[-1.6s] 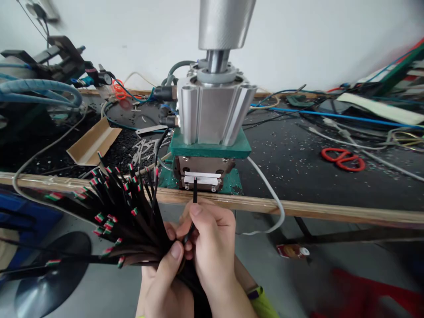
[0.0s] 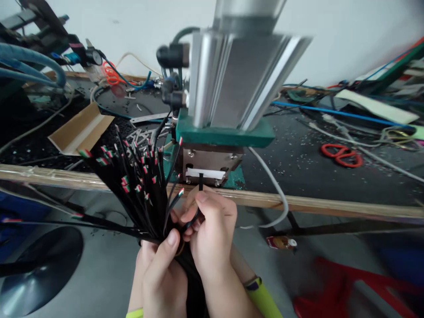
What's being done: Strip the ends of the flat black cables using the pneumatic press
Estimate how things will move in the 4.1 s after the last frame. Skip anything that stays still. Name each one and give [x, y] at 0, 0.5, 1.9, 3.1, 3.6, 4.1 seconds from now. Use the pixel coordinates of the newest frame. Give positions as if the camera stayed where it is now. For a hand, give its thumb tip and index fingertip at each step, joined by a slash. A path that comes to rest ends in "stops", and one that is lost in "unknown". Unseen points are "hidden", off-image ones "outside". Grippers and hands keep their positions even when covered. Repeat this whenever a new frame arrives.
bundle of flat black cables: [150, 208] [150, 210] [119, 235] [130, 225] [130, 231] [136, 235]
left hand: [174, 226]/[171, 217] [176, 222]/[172, 217] [149, 242]/[147, 270] [161, 223]/[156, 235] [164, 223]/[162, 235] unknown
right hand: [192, 192]/[183, 223] [193, 184]/[184, 226] [161, 231]/[166, 238] [175, 205]/[174, 230] [172, 190]/[174, 226] [190, 198]/[194, 241]

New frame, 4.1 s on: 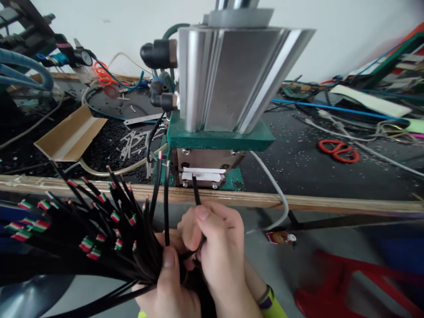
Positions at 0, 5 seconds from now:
bundle of flat black cables: [129, 247] [139, 241]
right hand: [186, 203]/[191, 249] [191, 184]/[195, 219]

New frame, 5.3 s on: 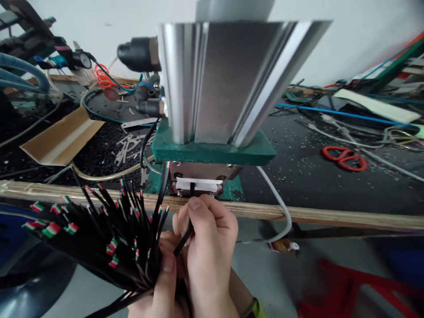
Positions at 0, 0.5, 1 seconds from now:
left hand: [164, 242]/[152, 247] [165, 238]/[155, 245] [158, 248]/[155, 247]

